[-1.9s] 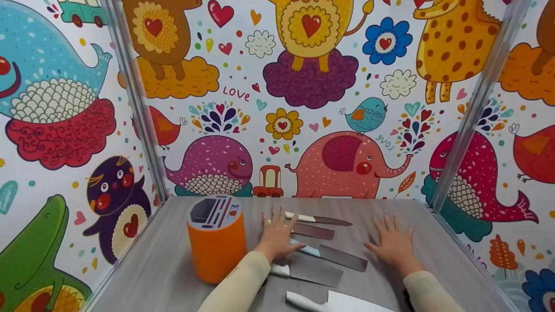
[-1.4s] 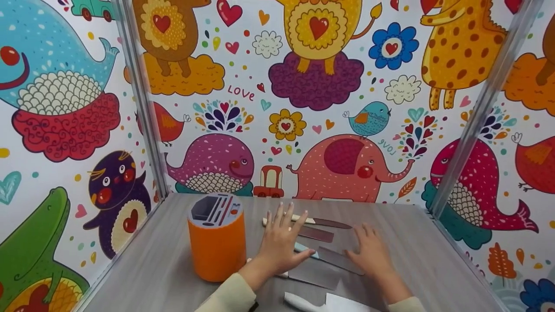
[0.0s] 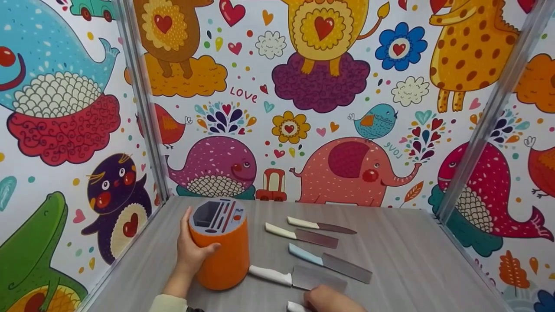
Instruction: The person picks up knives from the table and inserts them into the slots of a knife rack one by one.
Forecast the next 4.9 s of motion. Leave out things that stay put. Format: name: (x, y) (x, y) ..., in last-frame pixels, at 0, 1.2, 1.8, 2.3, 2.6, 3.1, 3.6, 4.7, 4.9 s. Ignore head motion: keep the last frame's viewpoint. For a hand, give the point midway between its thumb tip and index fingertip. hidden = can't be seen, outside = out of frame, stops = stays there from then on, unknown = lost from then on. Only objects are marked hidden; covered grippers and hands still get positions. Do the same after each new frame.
white-handled chef's knife: (302, 308) (327, 284) (295, 254) (283, 257) (277, 259) (267, 264) (262, 263) (248, 242) (238, 229)
left hand: (206, 227) (206, 228) (205, 226) (204, 221) (239, 229) (264, 240) (265, 242) (245, 224) (234, 211)
right hand: outside (306, 275) (291, 242) (277, 243) (270, 245) (258, 245) (257, 244) (257, 251) (255, 250)

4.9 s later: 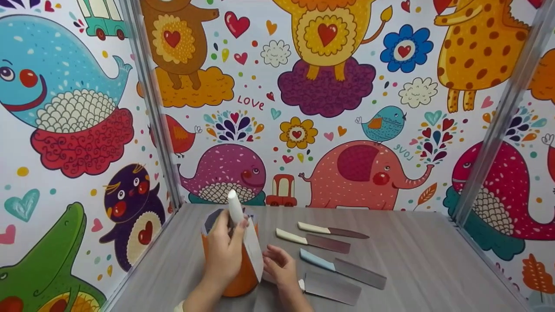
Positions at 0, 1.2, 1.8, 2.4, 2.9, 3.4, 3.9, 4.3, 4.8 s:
white-handled chef's knife: (247, 235) (225, 185) (228, 188) (236, 197) (237, 198) (240, 199) (240, 199) (239, 208) (239, 208)
left hand: (243, 217) (217, 173) (223, 176) (234, 185) (239, 196) (242, 198) (241, 198) (211, 211) (214, 236)
right hand: (265, 256) (249, 257) stops

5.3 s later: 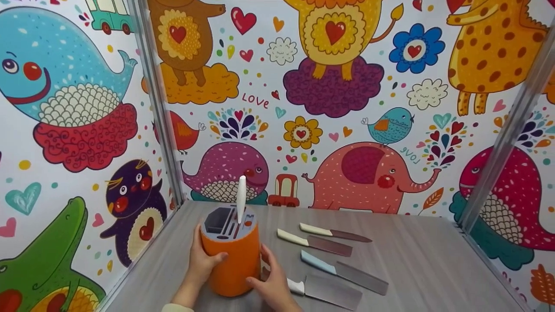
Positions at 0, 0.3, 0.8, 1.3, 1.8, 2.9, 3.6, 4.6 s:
white-handled cleaver: (313, 288) (313, 288) (313, 288) (313, 288) (314, 284) (313, 264) (306, 258) (301, 255)
left hand: (217, 237) (217, 236) (217, 237) (217, 236) (218, 236) (217, 235) (210, 233) (291, 222)
right hand: (253, 262) (272, 267) (287, 289) (287, 289) (290, 282) (301, 248) (301, 244) (296, 241)

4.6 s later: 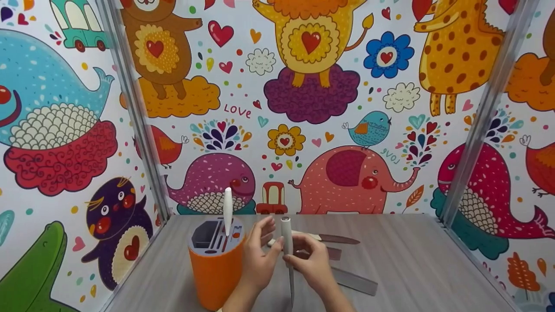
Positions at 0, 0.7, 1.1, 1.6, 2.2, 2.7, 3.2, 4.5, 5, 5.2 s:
white-handled cleaver: (290, 263) (286, 264) (285, 264) (284, 264) (274, 241) (247, 212) (227, 200) (215, 200) (220, 206) (222, 209)
left hand: (278, 230) (289, 239) (287, 237) (287, 238) (272, 217) (243, 184) (219, 170) (208, 171) (217, 181) (220, 186)
right hand: (284, 248) (282, 248) (282, 247) (284, 247) (299, 249) (263, 259) (241, 264) stops

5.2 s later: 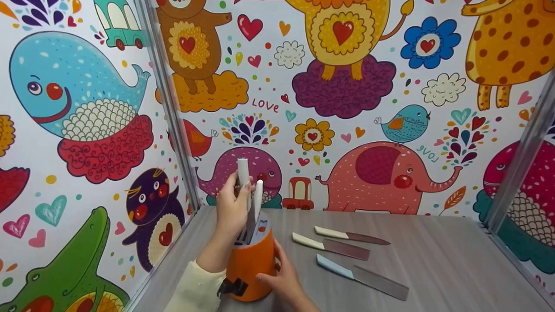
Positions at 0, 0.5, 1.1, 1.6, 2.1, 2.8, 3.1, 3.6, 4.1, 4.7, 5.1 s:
white-handled cleaver: (248, 203) (251, 213) (249, 217) (249, 222) stops
blue-handled knife: (361, 276) (361, 276) (361, 276) (361, 276) (361, 276) (361, 276) (361, 276) (361, 275) (361, 276) (356, 274) (347, 263)
left hand: (246, 180) (249, 199) (250, 211) (232, 213) (227, 234) stops
right hand: (265, 256) (264, 255) (264, 256) (265, 255) (265, 255) (298, 254) (321, 261) (330, 270) (335, 270) (331, 263) (326, 251)

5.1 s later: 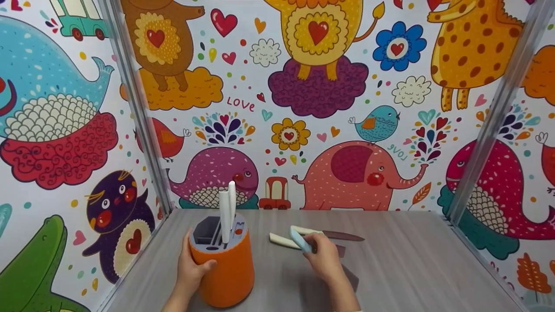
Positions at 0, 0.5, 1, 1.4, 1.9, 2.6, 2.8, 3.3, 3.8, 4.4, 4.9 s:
blue-handled knife: (325, 262) (310, 252) (290, 252) (279, 256) (263, 266) (251, 275) (250, 273) (246, 272) (223, 262) (187, 234) (185, 203)
left hand: (205, 242) (205, 243) (204, 242) (189, 236) (213, 247) (252, 254) (250, 253) (246, 252) (224, 242) (179, 214) (182, 186)
right hand: (304, 250) (303, 240) (289, 238) (276, 243) (258, 253) (245, 261) (243, 260) (249, 257) (252, 261) (244, 265) (243, 266)

